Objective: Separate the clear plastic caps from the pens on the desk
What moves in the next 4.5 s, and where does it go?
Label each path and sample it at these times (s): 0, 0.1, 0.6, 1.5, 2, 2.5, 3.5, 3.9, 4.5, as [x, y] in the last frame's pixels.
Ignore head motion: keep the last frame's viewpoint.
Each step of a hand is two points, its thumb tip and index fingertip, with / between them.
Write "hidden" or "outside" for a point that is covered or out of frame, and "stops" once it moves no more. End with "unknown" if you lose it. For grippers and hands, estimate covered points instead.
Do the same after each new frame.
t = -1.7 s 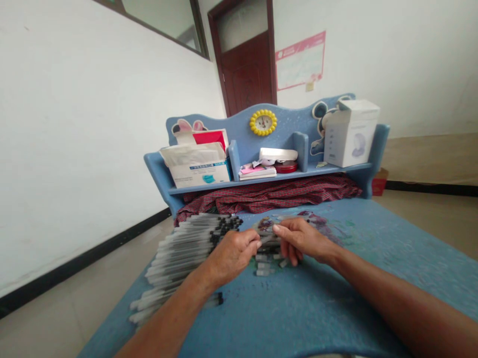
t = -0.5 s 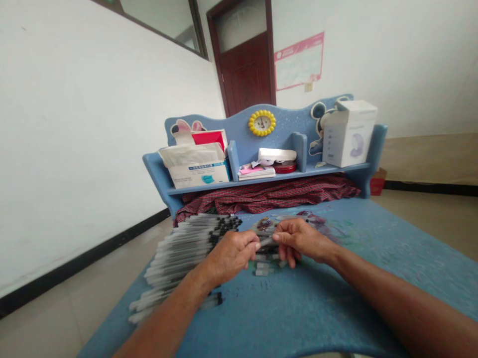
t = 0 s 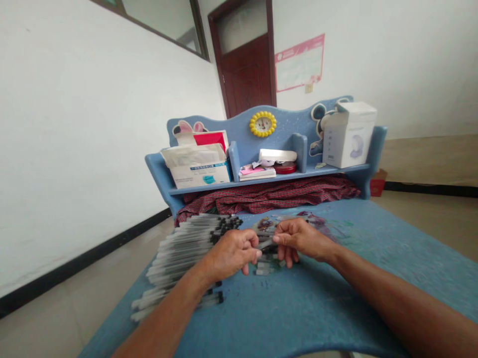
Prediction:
translucent pen with black end: [265, 243] [265, 243] [265, 241] [233, 244] [246, 245] [263, 249] [330, 343] [352, 265] [274, 244]
clear plastic pen cap: hidden hidden hidden hidden hidden hidden [293, 340] [221, 297] hidden
left hand: [261, 254]/[258, 253] [261, 253]/[259, 257] [259, 248]/[253, 262] [229, 247]/[223, 255] [240, 250]/[237, 256] [256, 254]/[257, 257] outside [216, 313]/[218, 320] [220, 290]/[219, 291]
right hand: [270, 241]/[277, 243] [270, 241]/[276, 244] [274, 239]/[277, 235] [286, 237]/[284, 234] [280, 248]/[276, 246] [268, 247]/[277, 255] [376, 330]/[389, 348] [379, 282]/[395, 299] [281, 244]/[288, 239]

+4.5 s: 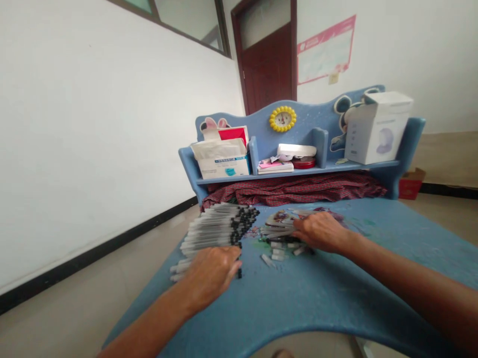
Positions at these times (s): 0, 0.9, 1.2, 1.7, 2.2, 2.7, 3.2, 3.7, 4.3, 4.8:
translucent pen with black end: hidden [234, 269] [274, 214] [285, 220] stops
left hand: [239, 264]/[238, 266] [225, 276]/[223, 282] [271, 225]/[271, 229] [280, 227]/[280, 229] [281, 227]/[281, 229] [281, 227]/[279, 229] [280, 227]/[279, 230] [280, 228]/[280, 231] [279, 226]/[278, 231] [275, 227]/[273, 232]
right hand: [295, 232]/[301, 229] [292, 237]/[299, 244] [278, 207]/[288, 222] [289, 219]/[303, 229] [291, 213]/[301, 226] [290, 216]/[300, 226] [290, 215]/[294, 223] [291, 214]/[297, 229] [291, 218]/[297, 223] [294, 218]/[299, 214]

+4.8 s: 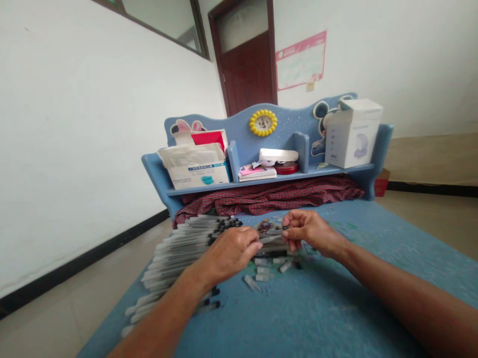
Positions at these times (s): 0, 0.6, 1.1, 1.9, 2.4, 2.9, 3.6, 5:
translucent pen with black end: [269, 234] [232, 244] [254, 250] [263, 236] [272, 251] [306, 272] [276, 255] hidden
clear plastic pen cap: hidden hidden hidden [240, 237] [251, 252] hidden hidden hidden
left hand: [259, 245]/[258, 251] [229, 249]/[221, 257] [239, 260]/[234, 263] [250, 244]/[248, 250] [257, 261]/[242, 279] unknown
right hand: [281, 234]/[285, 227] [286, 247]/[287, 238] [280, 253]/[280, 254] [283, 237]/[288, 244] [291, 258]/[307, 272] [330, 280]/[341, 287] [283, 251]/[290, 247] [272, 225]/[286, 242]

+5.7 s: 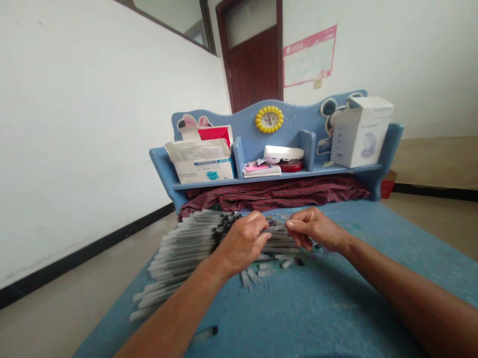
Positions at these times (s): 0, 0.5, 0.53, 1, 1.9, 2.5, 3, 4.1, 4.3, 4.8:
translucent pen with black end: [275, 226] [276, 223] [276, 223] [275, 228] [274, 228] [275, 228] [273, 231] [271, 239] [270, 238] [230, 237]
left hand: [269, 235]/[269, 236] [267, 235]/[267, 239] [267, 236]/[267, 240] [267, 239]/[265, 244] [267, 238]/[266, 241] [267, 238]/[266, 242] [267, 239]/[265, 245] [262, 243]/[254, 257] [262, 244]/[255, 258] [227, 242]/[219, 248]
right hand: [286, 224]/[294, 239] [285, 221]/[292, 239] [285, 222]/[293, 239] [283, 232]/[288, 235] [282, 228]/[286, 235] [283, 225]/[287, 236] [281, 231]/[287, 237] [281, 235]/[285, 236] [281, 239]/[283, 237] [290, 231]/[292, 232]

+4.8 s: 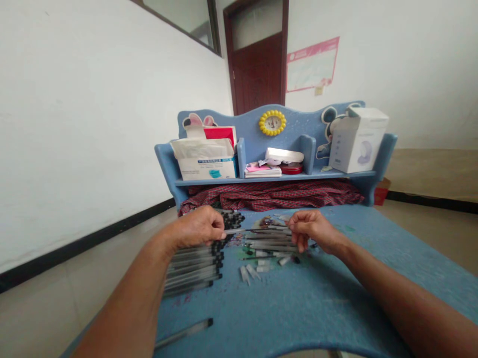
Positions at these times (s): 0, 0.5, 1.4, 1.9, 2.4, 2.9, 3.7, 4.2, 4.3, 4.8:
translucent pen with black end: [232, 232] [228, 235] [247, 236] [264, 230] [279, 278] [317, 257] [288, 253] hidden hidden hidden
translucent pen with black end: [183, 333] [183, 333] [183, 333] [183, 333] [183, 333] [183, 333] [177, 356] [224, 295] [242, 259] [270, 219]
left hand: [229, 236]/[221, 242] [219, 240]/[214, 244] [234, 244]/[232, 247] [252, 239]/[251, 243] [256, 291]/[241, 301] unknown
right hand: [289, 229]/[290, 231] [291, 247]/[288, 248] [267, 235]/[273, 244] [276, 231]/[285, 242] [308, 291]/[323, 304] [336, 270]/[348, 283] [295, 254]/[301, 260] [256, 271]/[273, 285] [259, 244]/[275, 261] [279, 216]/[288, 229]

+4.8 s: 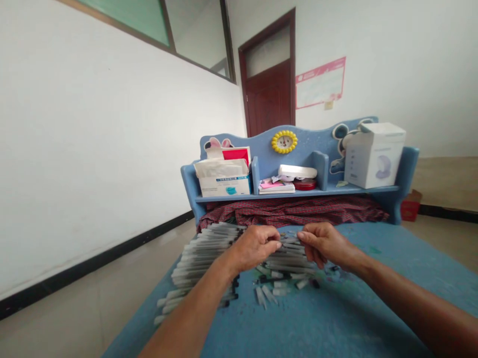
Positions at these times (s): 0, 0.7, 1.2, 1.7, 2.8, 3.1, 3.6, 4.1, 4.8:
translucent pen with black end: [287, 237] [290, 241] [292, 242] [292, 239] [289, 242] [283, 246] [284, 250] [254, 236] [288, 245]
left hand: [279, 245]/[280, 249] [283, 254]/[283, 258] [282, 252]/[282, 257] [282, 252]/[282, 257] [281, 253]/[281, 260] [272, 250]/[271, 260] [275, 254]/[274, 262] [250, 241]/[248, 248] [276, 254]/[275, 260]
right hand: [295, 234]/[306, 248] [299, 244]/[307, 260] [300, 239]/[304, 256] [298, 242]/[303, 254] [297, 244]/[303, 256] [296, 251]/[301, 250] [292, 251]/[296, 255] [308, 241]/[312, 246] [301, 249]/[309, 260]

